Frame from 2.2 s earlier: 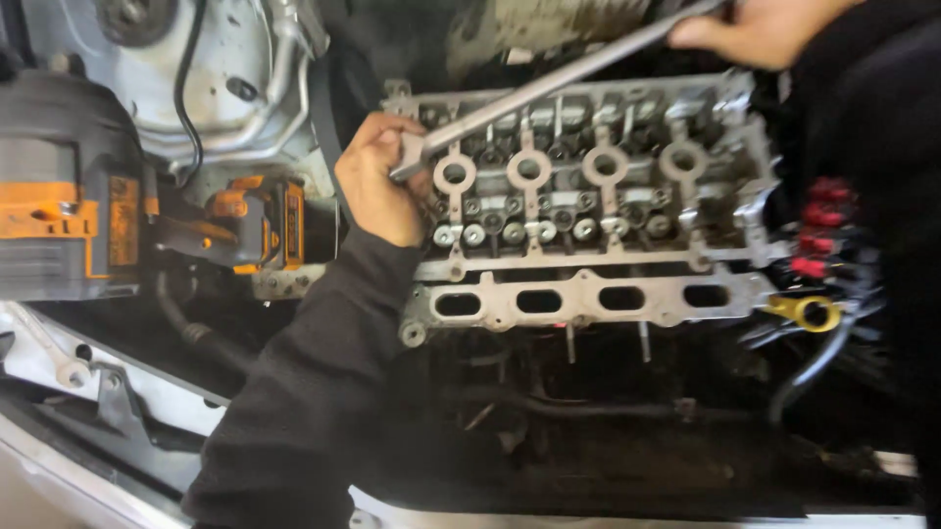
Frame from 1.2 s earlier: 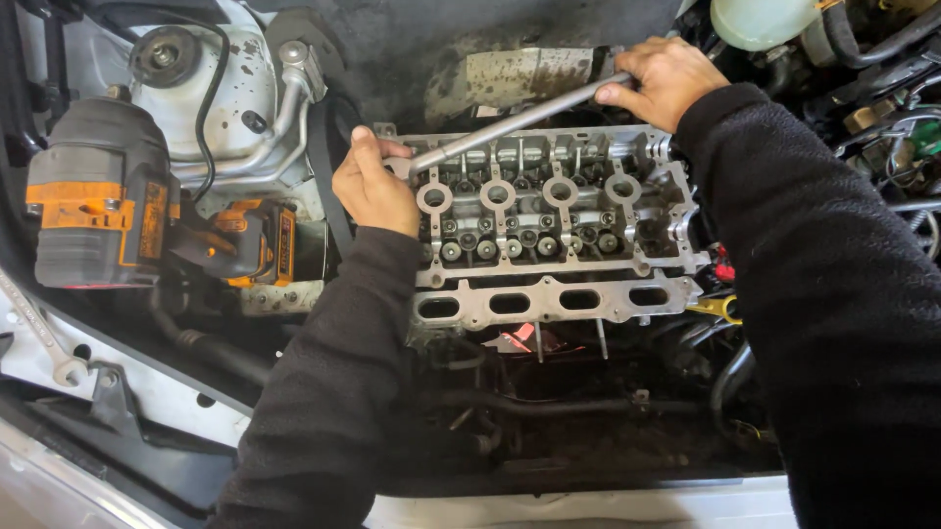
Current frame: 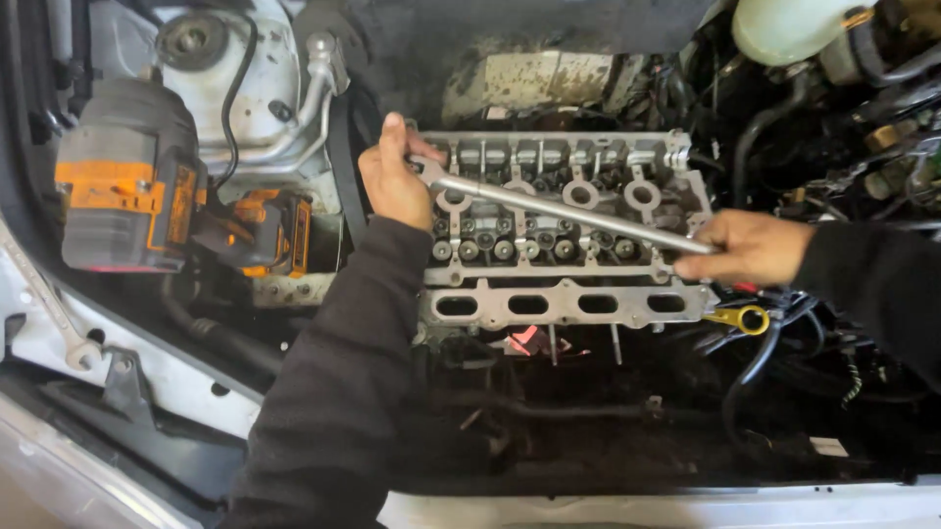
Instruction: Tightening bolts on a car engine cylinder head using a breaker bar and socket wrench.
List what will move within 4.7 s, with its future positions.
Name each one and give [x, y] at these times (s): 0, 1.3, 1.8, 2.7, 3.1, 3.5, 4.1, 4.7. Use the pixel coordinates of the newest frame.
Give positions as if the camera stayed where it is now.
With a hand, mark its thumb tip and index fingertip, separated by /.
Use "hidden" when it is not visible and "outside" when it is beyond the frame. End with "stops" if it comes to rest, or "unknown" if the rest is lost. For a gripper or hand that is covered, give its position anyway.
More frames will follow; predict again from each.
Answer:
long steel breaker bar with socket: [585, 217] [503, 358] [492, 367] [632, 169] [584, 104] [633, 202] [590, 234] [567, 293]
left hand: [387, 118]/[433, 159] [392, 114]/[443, 152] [390, 111]/[441, 157] [408, 111]/[439, 143] [414, 132]/[432, 149] [422, 144]/[440, 144] [409, 151]/[421, 165] [424, 146]/[438, 162]
right hand: [682, 279]/[700, 286] [526, 470]/[571, 524] [507, 478]/outside [739, 215]/[749, 197] unknown

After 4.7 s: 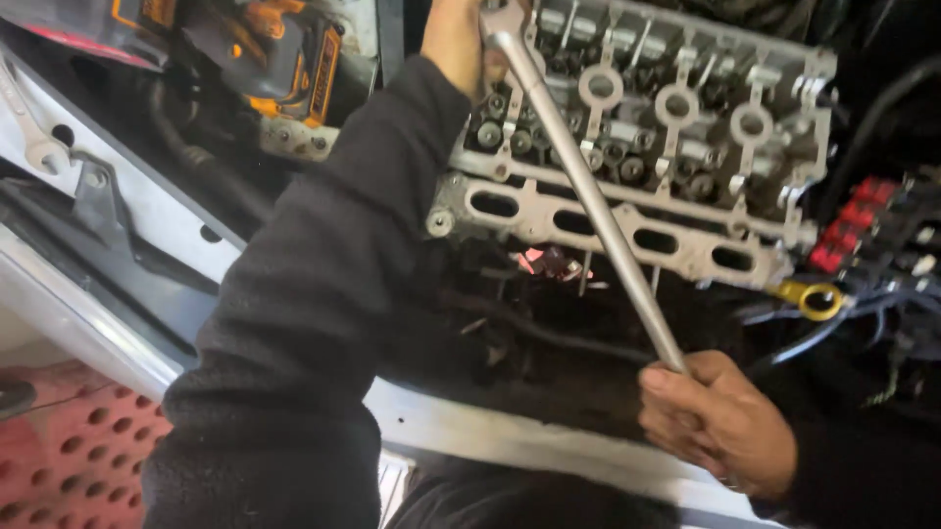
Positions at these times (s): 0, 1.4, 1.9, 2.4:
long steel breaker bar with socket: [606, 228] outside outside outside
left hand: outside/[498, 9] outside outside outside

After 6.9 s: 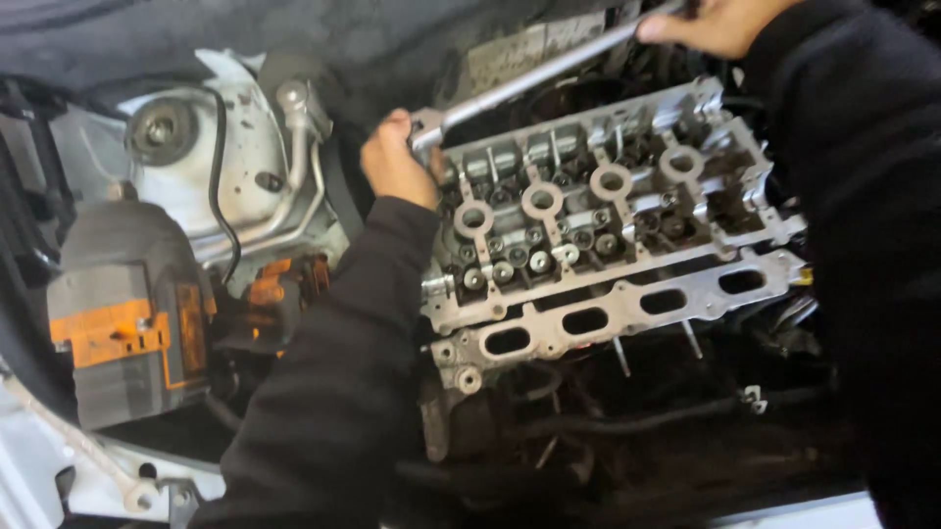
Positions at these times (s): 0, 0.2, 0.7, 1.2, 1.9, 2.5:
long steel breaker bar with socket: [559, 66] [560, 74] [580, 91] [605, 181] [594, 199] [697, 194]
left hand: [390, 113]/[420, 115] [417, 47]/[449, 94] [414, 25]/[442, 88] [418, 23]/[448, 83] [418, 22]/[450, 78] [453, 84]/[476, 143]
right hand: [653, 33]/[683, 27] [641, 46]/[682, 26] [673, 84]/[728, 49] [711, 238]/[776, 261] [698, 279]/[757, 301] [803, 246]/[864, 234]

